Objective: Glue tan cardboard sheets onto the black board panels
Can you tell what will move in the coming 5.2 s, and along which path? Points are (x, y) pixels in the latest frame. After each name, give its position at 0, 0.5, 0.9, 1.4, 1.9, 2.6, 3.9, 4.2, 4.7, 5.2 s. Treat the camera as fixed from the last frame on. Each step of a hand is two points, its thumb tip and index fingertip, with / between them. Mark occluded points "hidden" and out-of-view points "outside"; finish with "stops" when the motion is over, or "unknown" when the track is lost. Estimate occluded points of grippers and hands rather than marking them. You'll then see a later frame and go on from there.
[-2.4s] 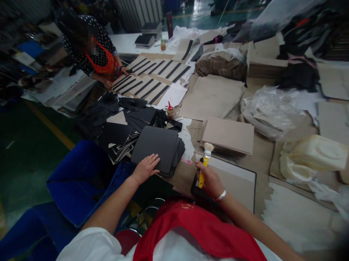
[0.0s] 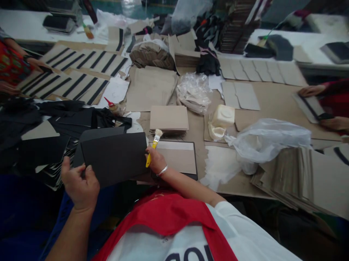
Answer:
yellow-handled glue brush: (153, 147) (165, 144) (155, 140) (200, 153) (211, 155) (207, 150) (242, 143) (227, 132) (238, 137) (237, 134)
black board panel: (116, 157) (132, 151) (119, 151) (174, 140) (179, 158) (178, 156) (175, 161) stops
black board panel: (101, 135) (125, 173) (127, 175) (127, 160) (109, 153) stops
left hand: (97, 167)/(91, 165) (106, 159)/(105, 156) (106, 164)/(87, 153) (109, 162)/(99, 152) (88, 146)/(79, 145) (159, 155)/(156, 158) (173, 178)/(179, 170) (175, 178)/(181, 168) (175, 179)/(181, 168) (178, 177)/(181, 163)
right hand: (146, 155)/(145, 151) (156, 150)/(157, 148) (147, 147)/(146, 146) (190, 153)/(192, 151) (204, 161)/(205, 157) (201, 156)/(200, 152) (240, 139)/(232, 140) (224, 131)/(223, 130) (235, 134)/(232, 135) (235, 130)/(234, 133)

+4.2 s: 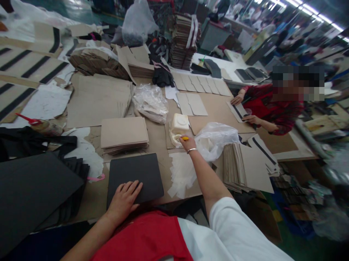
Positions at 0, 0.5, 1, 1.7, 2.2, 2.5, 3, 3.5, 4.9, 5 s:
yellow-handled glue brush: (183, 138) (191, 142) (189, 141) (114, 119) (148, 120) (154, 130) (163, 128) (150, 133) (162, 167) (162, 167)
tan cardboard sheet: (124, 131) (124, 131) (124, 131) (124, 131) (124, 131) (124, 131) (121, 130) (90, 119) (132, 175) (132, 175)
left hand: (136, 200)/(142, 186) (137, 201)/(142, 187) (138, 200)/(141, 181) (136, 152)/(133, 141) (132, 143)/(131, 135) (132, 143)/(131, 139) (127, 140)/(128, 140) (74, 139)/(68, 143) (109, 196)/(107, 207) (108, 196)/(106, 207)
right hand: (180, 138)/(180, 137) (188, 140)/(187, 141) (187, 137)/(187, 140) (108, 118)/(110, 120) (145, 118)/(145, 121) (148, 129)/(150, 131) (160, 126)/(161, 123) (139, 136)/(142, 134) (155, 172)/(157, 170) (155, 172)/(157, 170)

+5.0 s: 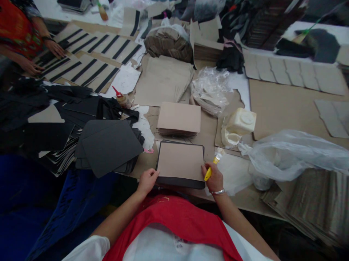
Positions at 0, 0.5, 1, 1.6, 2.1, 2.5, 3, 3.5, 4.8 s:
yellow-handled glue brush: (213, 165) (211, 165) (212, 162) (214, 159) (188, 151) (199, 153) (202, 155) (176, 148) (225, 183)
left hand: (159, 171)/(155, 178) (161, 171)/(156, 179) (159, 170)/(156, 177) (159, 167)/(160, 158) (175, 167)/(177, 157) (170, 156)/(165, 144) (172, 153)/(173, 143) (177, 173)/(181, 166) (181, 174)/(181, 169)
right hand: (203, 166)/(204, 165) (204, 168)/(203, 164) (202, 166)/(202, 163) (204, 165)/(206, 160) (183, 158)/(181, 153) (191, 158)/(190, 153) (192, 160)/(193, 154) (171, 144)/(172, 146) (219, 187)/(217, 184)

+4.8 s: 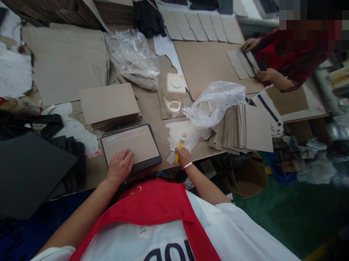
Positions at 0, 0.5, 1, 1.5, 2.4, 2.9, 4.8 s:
yellow-handled glue brush: (181, 146) (181, 148) (179, 147) (168, 132) (150, 120) (150, 121) (64, 145)
black board panel: (30, 173) (30, 173) (30, 173) (30, 173) (30, 173) (30, 173) (19, 174)
white translucent strip: hidden (175, 155) (167, 150) (148, 143) (121, 133) stops
left hand: (132, 159)/(133, 154) (132, 159)/(133, 153) (157, 155)/(161, 142) (148, 149)/(146, 151) (106, 138)/(104, 144) (106, 138)/(103, 144) outside
right hand: (177, 152)/(175, 150) (177, 153)/(175, 151) (172, 149)/(172, 148) (158, 136)/(161, 133) (141, 128)/(144, 123) (142, 127)/(145, 122) (55, 159)/(62, 153)

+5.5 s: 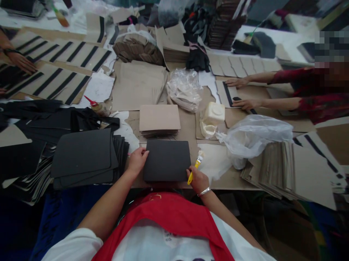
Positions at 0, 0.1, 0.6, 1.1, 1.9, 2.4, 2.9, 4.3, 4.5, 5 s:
yellow-handled glue brush: (195, 167) (200, 166) (160, 157) (179, 144) (218, 171) (188, 119) (186, 107) hidden (204, 132) (200, 158)
tan cardboard sheet: (160, 117) (160, 117) (160, 117) (160, 117) (160, 117) (160, 117) (160, 117) (159, 103) (165, 123) (169, 159)
left hand: (147, 151)/(147, 151) (148, 153)/(145, 147) (173, 182)/(177, 172) (174, 182)/(178, 172) (175, 181)/(179, 173) (158, 128)/(156, 117) (162, 129)/(163, 124) (154, 125)/(152, 122) (156, 138)/(155, 134) (148, 160)/(147, 163)
right hand: (188, 170)/(190, 169) (193, 168)/(196, 164) (156, 157)/(156, 158) (178, 140)/(178, 143) (213, 171)/(211, 168) (182, 125)/(182, 122) (185, 101)/(181, 104) unknown

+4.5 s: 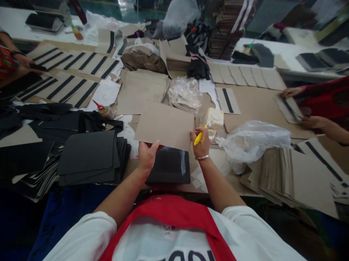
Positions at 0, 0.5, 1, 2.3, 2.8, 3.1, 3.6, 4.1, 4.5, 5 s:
yellow-handled glue brush: (202, 134) (198, 160) (193, 158) (176, 150) (188, 145) (163, 144) (200, 152) (208, 158) (209, 157) (212, 155)
tan cardboard sheet: (165, 125) (168, 160) stops
white translucent strip: hidden hidden hidden hidden hidden hidden hidden hidden (201, 168) (196, 153)
left hand: (156, 139)/(155, 135) (148, 160)/(147, 163) (147, 159)/(147, 163) (158, 160)/(161, 157) (163, 165)/(166, 157) (163, 167)/(169, 161) (162, 166)/(170, 161) (163, 167)/(171, 162) (164, 166)/(170, 162) (194, 155)/(192, 157)
right hand: (192, 132)/(195, 129) (190, 161)/(192, 160) (186, 159)/(187, 159) (174, 158)/(170, 153) (181, 146)/(181, 143) (159, 140)/(161, 143) (200, 148)/(199, 149) (204, 159)/(204, 157) (205, 157)/(204, 156) (202, 154)/(205, 152)

